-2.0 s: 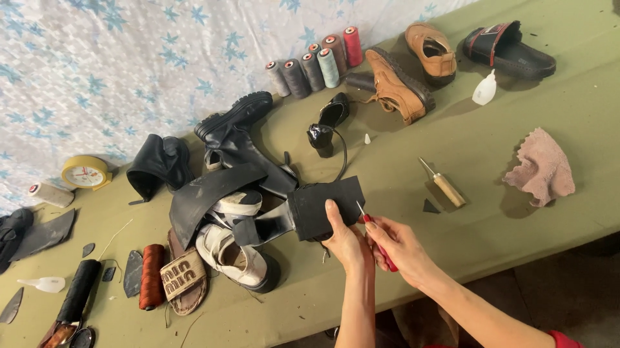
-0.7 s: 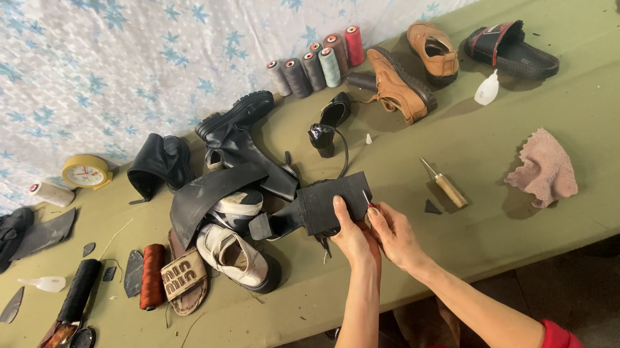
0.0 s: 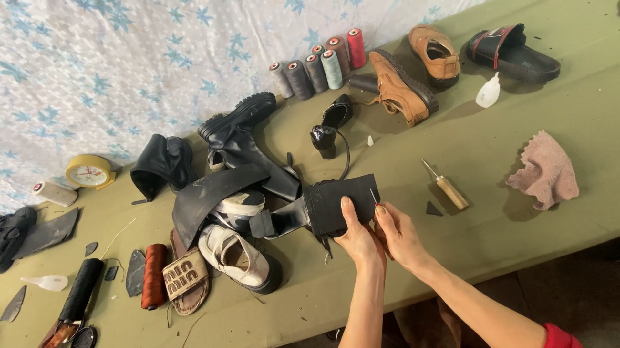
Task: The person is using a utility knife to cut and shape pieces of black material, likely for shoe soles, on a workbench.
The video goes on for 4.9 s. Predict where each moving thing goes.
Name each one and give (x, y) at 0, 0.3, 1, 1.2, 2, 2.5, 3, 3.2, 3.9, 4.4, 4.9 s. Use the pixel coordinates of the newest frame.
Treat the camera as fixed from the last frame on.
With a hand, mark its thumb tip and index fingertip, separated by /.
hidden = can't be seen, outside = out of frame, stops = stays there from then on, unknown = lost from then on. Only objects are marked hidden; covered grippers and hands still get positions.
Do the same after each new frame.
red-handled cutting tool: (382, 218) (383, 219) (384, 231) (382, 227) (386, 224) (387, 226) (386, 229) (387, 227) (391, 225) (388, 226) (393, 226)
left hand: (346, 198)/(344, 195) (348, 199)/(342, 195) (347, 202)/(344, 201) (350, 202)/(349, 201) (348, 199)/(338, 197) (346, 197)/(347, 199) (344, 198)/(346, 198) (346, 199)/(346, 199) (351, 199)/(356, 199) (357, 197)/(352, 195) (352, 199)/(358, 199)
right hand: (380, 207)/(373, 228) (382, 208)/(376, 230) (382, 219)/(374, 232) (379, 213)/(373, 228) (387, 212)/(370, 214) (388, 207)/(378, 235) (391, 211)/(374, 232) (390, 211)/(372, 233) (392, 206)/(384, 236) (388, 212)/(383, 231) (396, 207)/(382, 231)

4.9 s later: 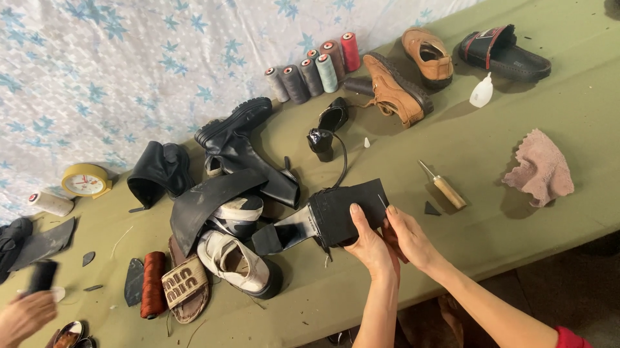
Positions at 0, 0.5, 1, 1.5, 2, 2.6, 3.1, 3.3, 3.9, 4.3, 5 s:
black rubber sole sheet: (350, 211) (351, 211) (347, 212) (370, 191) (356, 209) (340, 214) (345, 215) stops
red-handled cutting tool: (391, 227) (394, 223) (406, 207) (420, 184) (413, 190) (397, 232) (398, 234) (398, 233) (393, 230) (393, 228) (394, 234)
black block-heeled strappy sandal: (312, 223) (313, 223) (314, 226) (350, 230) stops
left hand: (349, 202)/(356, 201) (355, 204)/(357, 200) (353, 208)/(338, 207) (385, 219)/(389, 224) (376, 210)/(386, 208) (365, 210)/(369, 216) (373, 214)/(359, 209) (373, 214)/(375, 224) (376, 215)/(367, 207) (376, 213)/(364, 206) (377, 214)/(379, 213)
right hand: (394, 209)/(381, 233) (392, 207)/(385, 237) (383, 204)/(390, 205) (399, 186)/(400, 189) (391, 194)/(394, 202) (388, 214)/(385, 232) (390, 210)/(389, 237) (390, 210)/(389, 237) (391, 206)/(390, 245) (390, 206)/(389, 240) (389, 210)/(386, 237)

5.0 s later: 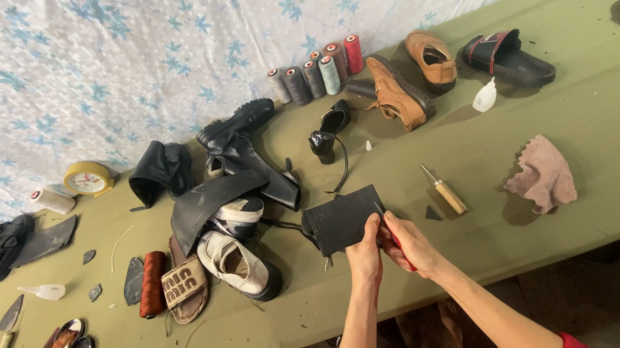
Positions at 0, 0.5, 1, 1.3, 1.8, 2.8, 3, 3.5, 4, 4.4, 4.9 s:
red-handled cutting tool: (394, 237) (391, 233) (388, 235) (387, 237) (393, 245) (394, 238) (398, 242) (405, 209) (408, 240) (403, 241) (402, 239)
left hand: (377, 217)/(380, 215) (383, 216)/(375, 213) (371, 216)/(370, 224) (370, 218)/(367, 223) (372, 219)/(369, 232) (380, 223)/(378, 227) (377, 223)/(373, 236) (379, 230)/(374, 217) (344, 222)/(338, 216) (366, 228)/(353, 210) (373, 224)/(350, 202)
right hand: (390, 213)/(386, 240) (387, 212)/(389, 248) (385, 218)/(390, 251) (380, 221)/(385, 249) (389, 222)/(388, 251) (390, 219)/(393, 250) (394, 217)/(391, 252) (386, 211)/(387, 214) (401, 218)/(384, 234) (390, 221)/(391, 242) (396, 213)/(390, 242)

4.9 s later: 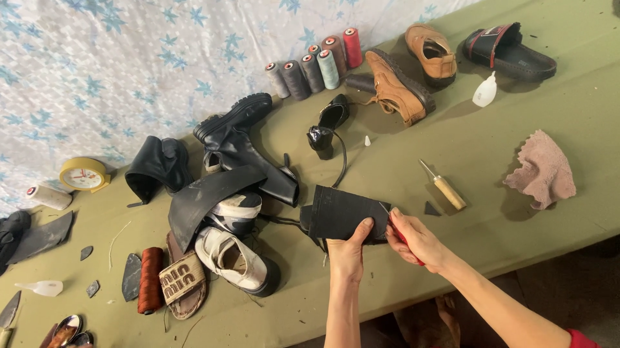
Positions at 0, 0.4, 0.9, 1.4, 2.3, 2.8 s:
black rubber sole sheet: (349, 214) (349, 213) (350, 213) (349, 213) (350, 216) (331, 221)
red-handled cutting tool: (401, 235) (402, 236) (402, 237) (402, 238) (402, 236) (438, 207)
left hand: (372, 220)/(349, 197) (373, 223)/(350, 200) (366, 223)/(352, 202) (365, 220)/(353, 202) (365, 221)/(356, 210) (345, 223)/(348, 219)
right hand: (395, 209)/(388, 237) (396, 209)/(393, 237) (394, 210)/(393, 239) (395, 212)/(392, 238) (397, 208)/(391, 235) (424, 209)/(427, 221)

